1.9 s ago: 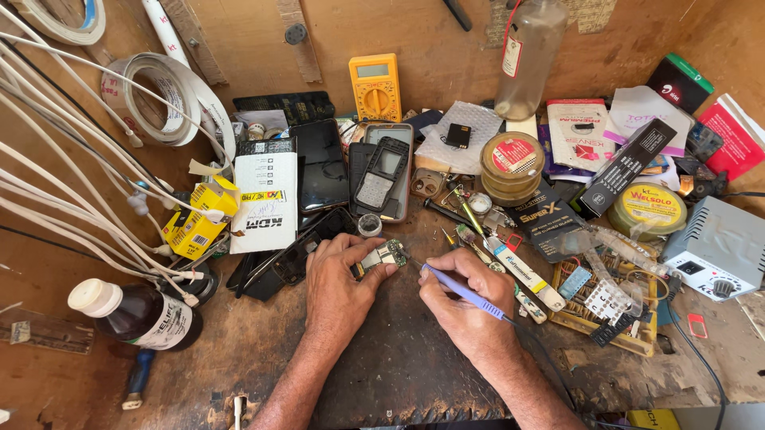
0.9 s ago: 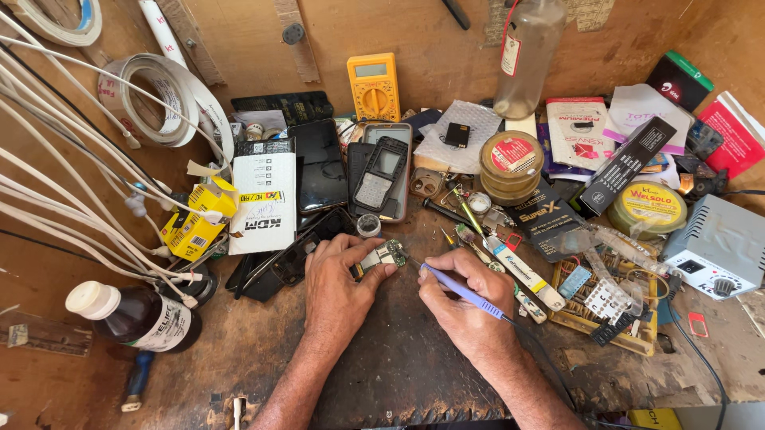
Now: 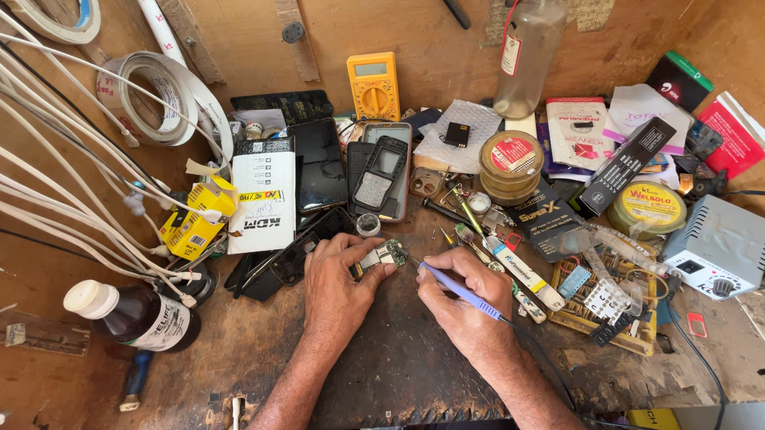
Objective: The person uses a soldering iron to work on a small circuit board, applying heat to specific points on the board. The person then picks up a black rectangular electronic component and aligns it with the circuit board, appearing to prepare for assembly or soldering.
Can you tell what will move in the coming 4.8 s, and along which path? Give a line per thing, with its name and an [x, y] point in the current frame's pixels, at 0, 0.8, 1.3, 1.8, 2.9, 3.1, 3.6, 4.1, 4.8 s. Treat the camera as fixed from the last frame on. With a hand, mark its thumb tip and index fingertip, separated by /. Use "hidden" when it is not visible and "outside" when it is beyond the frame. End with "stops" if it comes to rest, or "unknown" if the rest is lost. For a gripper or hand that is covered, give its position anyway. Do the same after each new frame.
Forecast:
blue-handled soldering iron: [457, 289] [465, 288] [521, 283] [514, 306] [525, 309] [532, 306] [478, 285] [466, 277] [458, 283]
small green phone circuit board: [374, 259] [372, 260] [368, 265] [348, 282] [348, 282] [348, 282] [366, 269] [369, 252] [372, 249]
left hand: [393, 269]/[382, 244] [394, 270]/[382, 245] [392, 272]/[374, 244] [424, 309]/[413, 292] [439, 323]/[426, 311] [420, 298]/[415, 277] [381, 276]/[368, 243] [381, 269]/[371, 236] [384, 268]/[375, 237]
right hand: [423, 275]/[431, 267] [430, 272]/[433, 264] [492, 253]/[500, 244] [477, 287]/[483, 281] [488, 285]/[491, 279] [494, 280]/[495, 274] [445, 272]/[447, 263] [431, 265]/[438, 259] [423, 270]/[431, 264]

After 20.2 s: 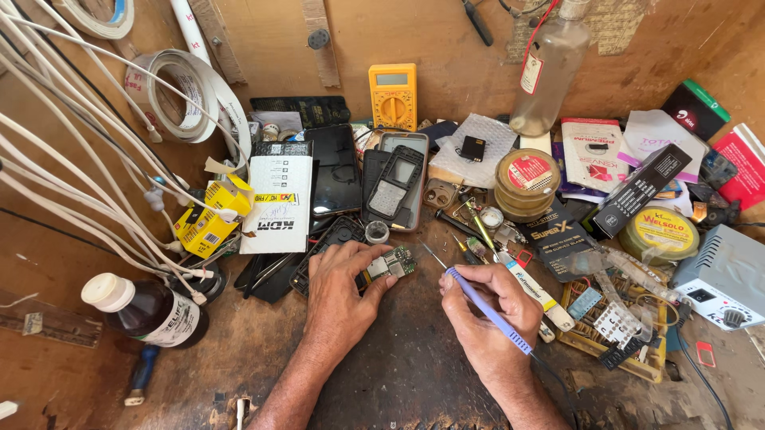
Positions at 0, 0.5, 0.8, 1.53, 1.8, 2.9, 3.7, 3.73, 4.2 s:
blue-handled soldering iron: [482, 303] [481, 304] [486, 304] [490, 309] [479, 320] [470, 315] stops
right hand: [449, 283]/[457, 272] [446, 284]/[456, 277] [454, 283]/[464, 270] [456, 285]/[467, 273] [445, 296]/[455, 288] [435, 295]/[445, 286] stops

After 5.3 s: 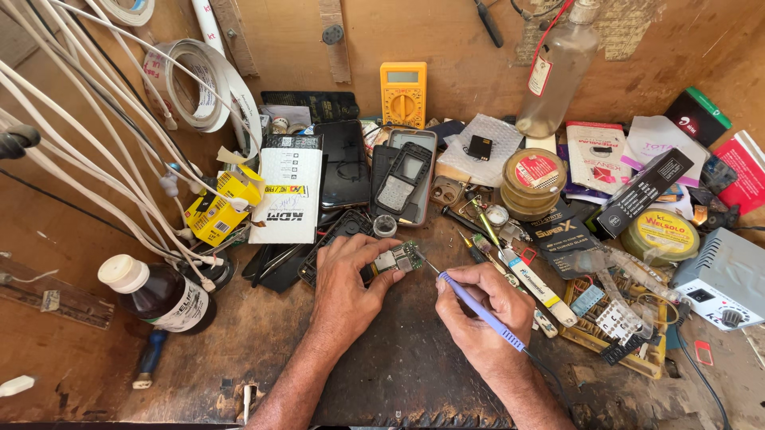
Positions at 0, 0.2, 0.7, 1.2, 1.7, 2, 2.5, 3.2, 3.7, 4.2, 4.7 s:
blue-handled soldering iron: [475, 305] [474, 305] [480, 305] [491, 297] [728, 307] outside outside outside outside stops
small green phone circuit board: [388, 259] [388, 260] [386, 260] [391, 260] [412, 266] [417, 264] [434, 276] [426, 279] stops
left hand: [404, 274]/[398, 242] [402, 274]/[397, 243] [401, 274]/[396, 243] [400, 275]/[399, 243] [411, 277]/[406, 242] [412, 277]/[407, 241] [435, 281]/[423, 239] [700, 350]/[733, 274] [511, 266]/[519, 216] [473, 160]/[475, 133] [477, 147]/[469, 138]
right hand: [442, 285]/[452, 277] [442, 284]/[452, 277] [447, 284]/[457, 275] [460, 271]/[471, 263] [676, 269]/[689, 263] outside outside outside/[763, 344] [757, 309]/[724, 344] [556, 253]/[528, 275] [502, 254]/[488, 272]

